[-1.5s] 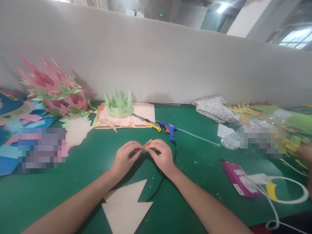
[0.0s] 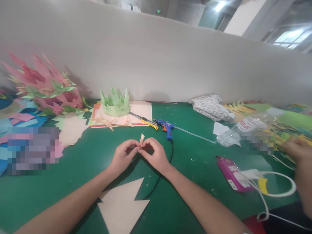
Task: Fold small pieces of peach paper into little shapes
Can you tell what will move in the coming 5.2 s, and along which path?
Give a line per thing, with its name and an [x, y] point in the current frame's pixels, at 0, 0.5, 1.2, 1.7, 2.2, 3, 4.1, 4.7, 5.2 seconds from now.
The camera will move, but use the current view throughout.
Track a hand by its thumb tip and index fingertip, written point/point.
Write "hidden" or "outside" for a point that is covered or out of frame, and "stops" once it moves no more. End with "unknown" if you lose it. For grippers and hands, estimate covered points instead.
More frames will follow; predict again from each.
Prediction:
small folded peach paper: [142, 140] [144, 139] [143, 142] [143, 144] [143, 143] [143, 144] [142, 145] [139, 146] [140, 149]
left hand: [138, 147]/[139, 147] [137, 149]/[140, 150] [136, 147]/[134, 144] [138, 150]/[136, 145] [137, 148]/[138, 148] [138, 149]/[139, 151] [139, 145]/[136, 146] stops
right hand: [140, 150]/[142, 148] [143, 149]/[143, 148] [144, 146]/[151, 136] [143, 147]/[149, 137] [143, 147]/[149, 138] [143, 148]/[147, 139] [142, 149]/[148, 138] [144, 145]/[144, 145] [147, 148]/[144, 150]

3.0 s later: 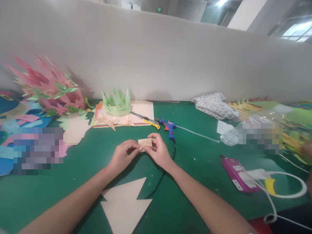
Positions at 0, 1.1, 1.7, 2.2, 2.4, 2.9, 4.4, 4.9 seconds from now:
small folded peach paper: [145, 144] [144, 144] [141, 145] stops
left hand: [140, 149]/[141, 150] [140, 144]/[138, 145] [139, 145]/[136, 143] [140, 146]/[136, 145] [139, 146]/[134, 143] [141, 148]/[139, 147] [140, 146]/[137, 142] [139, 144]/[138, 141]
right hand: [145, 147]/[149, 138] [145, 148]/[150, 137] [146, 145]/[146, 144] [149, 147]/[146, 149] [148, 145]/[146, 145] [145, 146]/[143, 148] [142, 151]/[142, 148] [143, 147]/[145, 147]

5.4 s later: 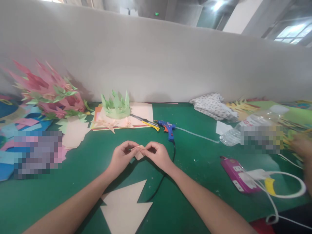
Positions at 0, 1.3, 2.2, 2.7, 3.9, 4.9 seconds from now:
small folded peach paper: [139, 153] [143, 157] [139, 151] [138, 153] [139, 155] [135, 147]
left hand: [140, 148]/[138, 148] [142, 152]/[139, 148] [143, 152]/[141, 145] [143, 153]/[140, 147] [145, 154]/[140, 151] [133, 143]/[130, 146]
right hand: [142, 150]/[144, 152] [143, 150]/[147, 154] [145, 148]/[147, 151] [143, 150]/[146, 154] [146, 151]/[147, 155] [150, 146]/[149, 145]

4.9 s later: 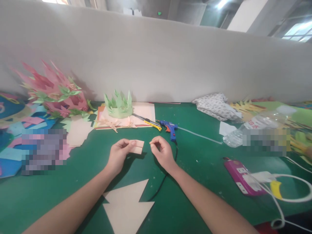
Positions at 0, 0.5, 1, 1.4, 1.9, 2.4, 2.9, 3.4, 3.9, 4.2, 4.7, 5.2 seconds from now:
small folded peach paper: [137, 147] [142, 147] [144, 148] [144, 147] [142, 149] [142, 150] [144, 152] stops
left hand: [135, 142]/[132, 145] [141, 147]/[144, 144] [140, 148]/[140, 144] [141, 150]/[133, 149] [138, 149]/[136, 144] [139, 147]/[134, 140] [141, 149]/[137, 143] [142, 149]/[139, 146] stops
right hand: [152, 146]/[151, 145] [145, 149]/[143, 142] [152, 145]/[149, 137] [153, 145]/[152, 139] [151, 149]/[146, 147] [147, 150]/[144, 148] [148, 147]/[146, 147] stops

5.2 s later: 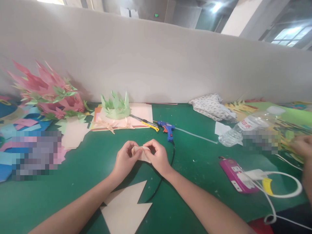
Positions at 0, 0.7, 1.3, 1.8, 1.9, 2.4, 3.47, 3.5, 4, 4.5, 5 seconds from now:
small folded peach paper: [142, 153] [143, 155] [139, 146] [136, 144] [136, 144] [133, 145] [135, 147] stops
left hand: [140, 150]/[137, 149] [141, 151]/[139, 151] [137, 145]/[133, 145] [135, 143]/[129, 142] [135, 143]/[129, 141] [135, 143]/[133, 143] [138, 146]/[137, 145] [138, 146]/[137, 145] [138, 146]/[138, 146] [140, 147]/[138, 145] [138, 148]/[136, 144]
right hand: [145, 148]/[144, 149] [148, 150]/[148, 142] [143, 151]/[145, 144] [144, 149]/[144, 145] [146, 148]/[144, 145] [142, 154]/[139, 154] [144, 150]/[139, 150] [144, 150]/[139, 150] [144, 151]/[139, 151] [143, 152]/[140, 152] [142, 152]/[143, 153]

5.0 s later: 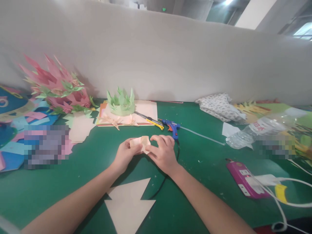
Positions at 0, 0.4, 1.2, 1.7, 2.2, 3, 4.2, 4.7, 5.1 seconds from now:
small folded peach paper: [141, 144] [140, 143] [143, 146] [143, 146] [143, 146] [144, 150] [146, 150] stops
left hand: [143, 145]/[141, 141] [143, 143]/[139, 141] [146, 147]/[141, 142] [144, 146]/[142, 144] [143, 143]/[142, 144] [145, 146]/[143, 144] [148, 149]/[145, 145] [148, 151]/[143, 146] [147, 152]/[141, 146]
right hand: [147, 149]/[147, 150] [152, 145]/[151, 137] [148, 146]/[149, 151] [148, 147]/[152, 152] [148, 146]/[147, 148] [147, 148]/[148, 150] [147, 147]/[153, 151] [150, 144]/[153, 149] [151, 143]/[151, 148]

